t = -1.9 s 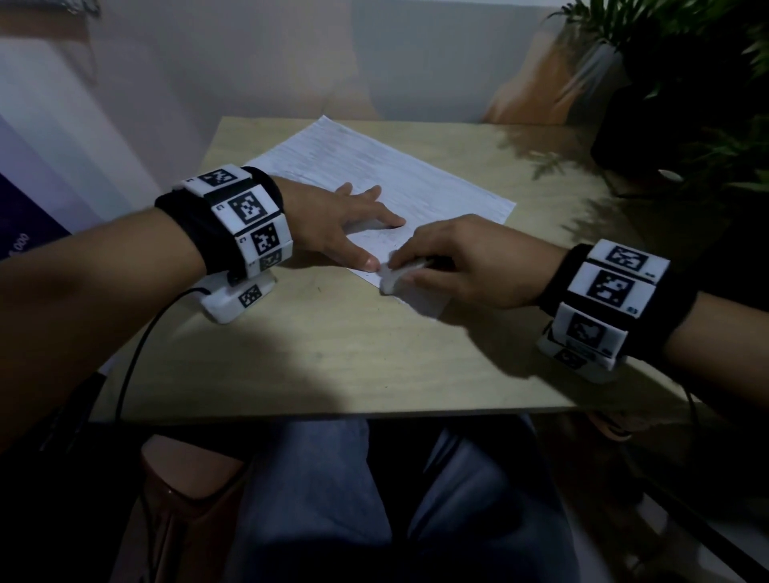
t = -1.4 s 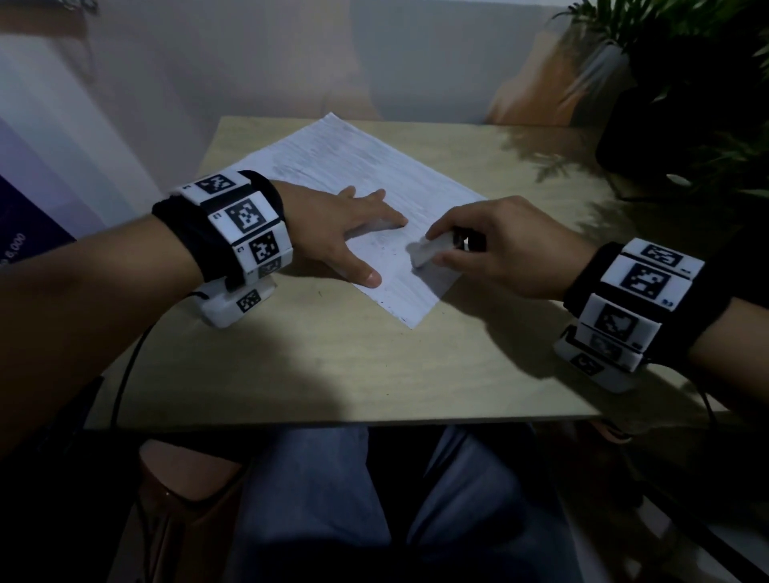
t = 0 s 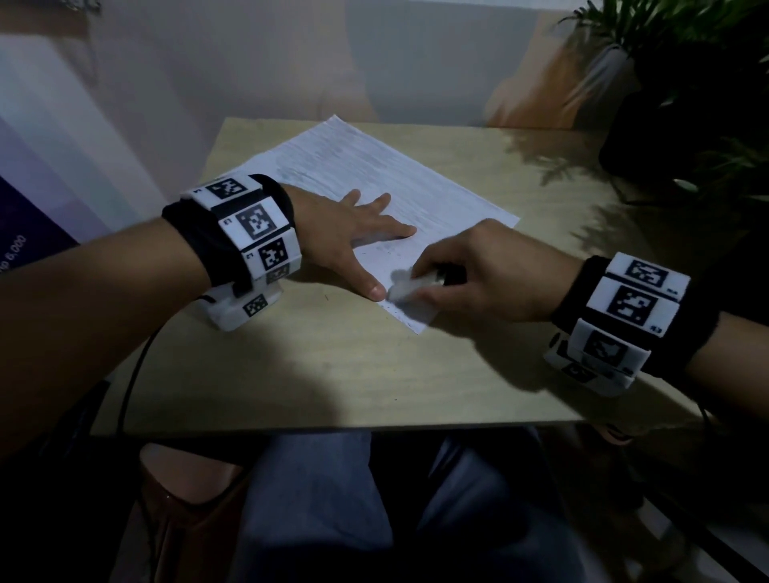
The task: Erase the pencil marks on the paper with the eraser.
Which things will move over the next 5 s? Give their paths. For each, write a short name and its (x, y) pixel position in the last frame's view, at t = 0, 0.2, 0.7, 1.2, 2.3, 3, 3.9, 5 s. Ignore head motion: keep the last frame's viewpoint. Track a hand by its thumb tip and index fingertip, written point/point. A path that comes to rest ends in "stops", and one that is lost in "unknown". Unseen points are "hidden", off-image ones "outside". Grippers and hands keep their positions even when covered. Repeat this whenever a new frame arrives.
white eraser with dark sleeve: (415, 285) (431, 256) (434, 260) (426, 282) (442, 263) (451, 258) (439, 291) (449, 254)
right hand: (412, 280)/(417, 277) (426, 261)/(430, 257) (427, 264)/(438, 259) (424, 290)/(438, 277) (433, 272)/(455, 261) (438, 266)/(460, 259) (438, 298)/(452, 287) (447, 260)/(453, 251)

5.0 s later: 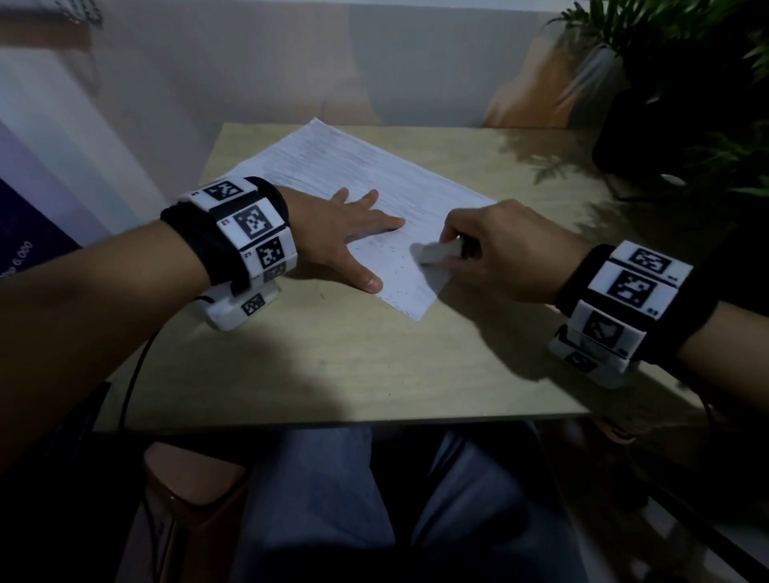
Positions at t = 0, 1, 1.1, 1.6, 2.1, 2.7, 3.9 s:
white eraser with dark sleeve: (442, 251) (451, 265) (436, 279) (448, 269) (445, 283) (444, 296) (434, 288)
right hand: (440, 258)/(446, 249) (443, 273)/(454, 262) (436, 284)/(440, 273) (435, 279)/(453, 267) (439, 290)/(456, 279) (442, 303)/(458, 290) (428, 291)/(439, 283)

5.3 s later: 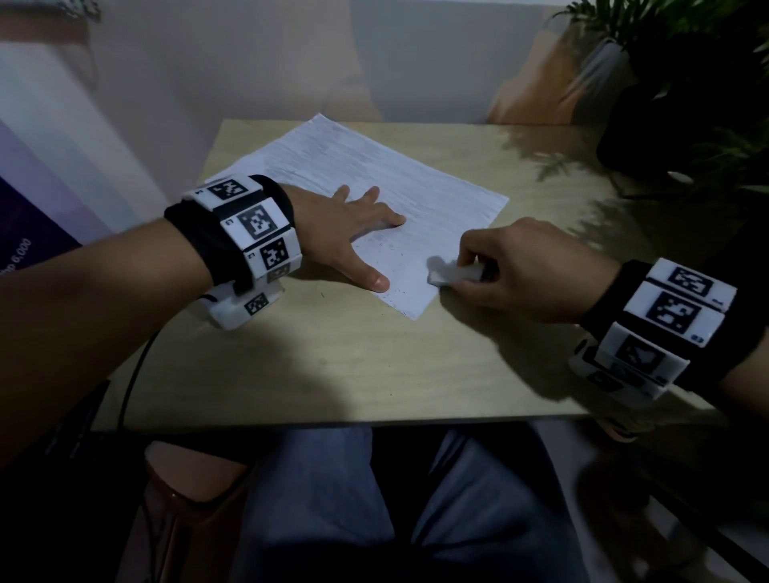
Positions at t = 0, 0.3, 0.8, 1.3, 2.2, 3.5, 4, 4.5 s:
white eraser with dark sleeve: (457, 274) (473, 266) (447, 242) (450, 233) (436, 244) (439, 250) (452, 231) (423, 273)
white paper sheet with pencil marks: (357, 204) (356, 206) (345, 200) (332, 198) stops
left hand: (384, 288)/(400, 215) (389, 285)/(401, 216) (396, 279)/(417, 230) (386, 283)/(407, 222) stops
right hand: (452, 280)/(467, 269) (465, 272)/(487, 266) (443, 245)/(448, 236) (436, 240)/(463, 233) (420, 254)/(432, 244) (431, 252)/(438, 247) (437, 234)/(456, 233) (409, 282)/(429, 274)

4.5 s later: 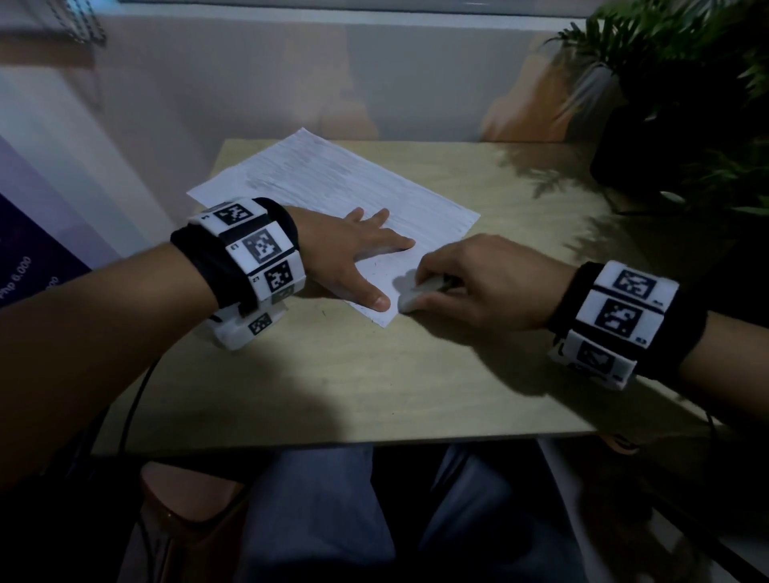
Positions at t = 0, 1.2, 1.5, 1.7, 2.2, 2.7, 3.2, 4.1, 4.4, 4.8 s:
white eraser with dark sleeve: (424, 291) (470, 238) (437, 258) (433, 259) (443, 250) (432, 254) (423, 273) (436, 279) (436, 259) (438, 257)
right hand: (410, 301)/(429, 292) (454, 238)/(481, 238) (422, 266)/(442, 254) (423, 264)/(431, 256) (423, 253)/(442, 253) (422, 256)/(439, 257) (408, 279)/(425, 275) (425, 286)/(442, 270) (427, 266)/(437, 258) (425, 260)/(439, 259)

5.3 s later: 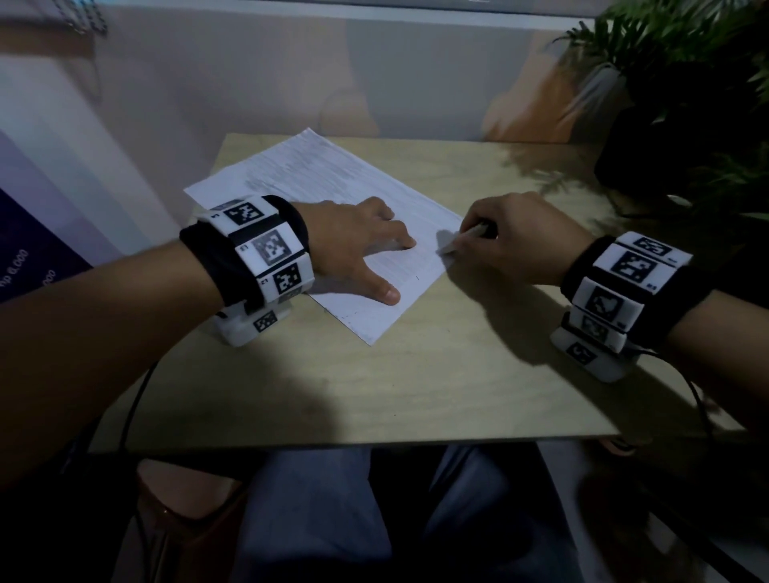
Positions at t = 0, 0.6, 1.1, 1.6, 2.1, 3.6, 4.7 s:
white eraser with dark sleeve: (464, 238) (453, 262) (462, 249) (438, 264) (461, 242) (452, 268) (450, 250)
right hand: (455, 238)/(467, 240) (439, 268)/(450, 263) (451, 254)/(464, 251) (430, 269)/(435, 258) (450, 245)/(460, 245) (442, 274)/(448, 266) (440, 253)/(445, 244)

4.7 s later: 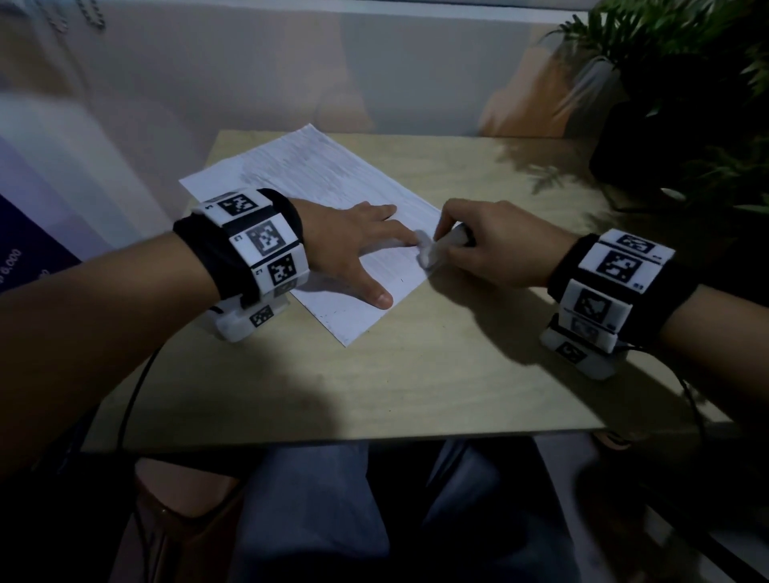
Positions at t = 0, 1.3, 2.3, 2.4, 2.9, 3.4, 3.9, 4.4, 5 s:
white eraser with dark sleeve: (446, 245) (452, 250) (443, 253) (429, 267) (445, 238) (459, 241) (451, 250) (446, 254) (452, 259)
left hand: (389, 301)/(416, 237) (388, 302)/(414, 237) (389, 300)/(414, 234) (388, 301)/(414, 235) (396, 286)/(418, 235) stops
right hand: (436, 249)/(440, 239) (428, 250)/(465, 248) (421, 247)/(458, 248) (409, 263)/(442, 259) (440, 242)/(445, 227) (439, 242)/(474, 241) (431, 254)/(459, 251) (426, 255)/(454, 253) (431, 258)/(465, 256)

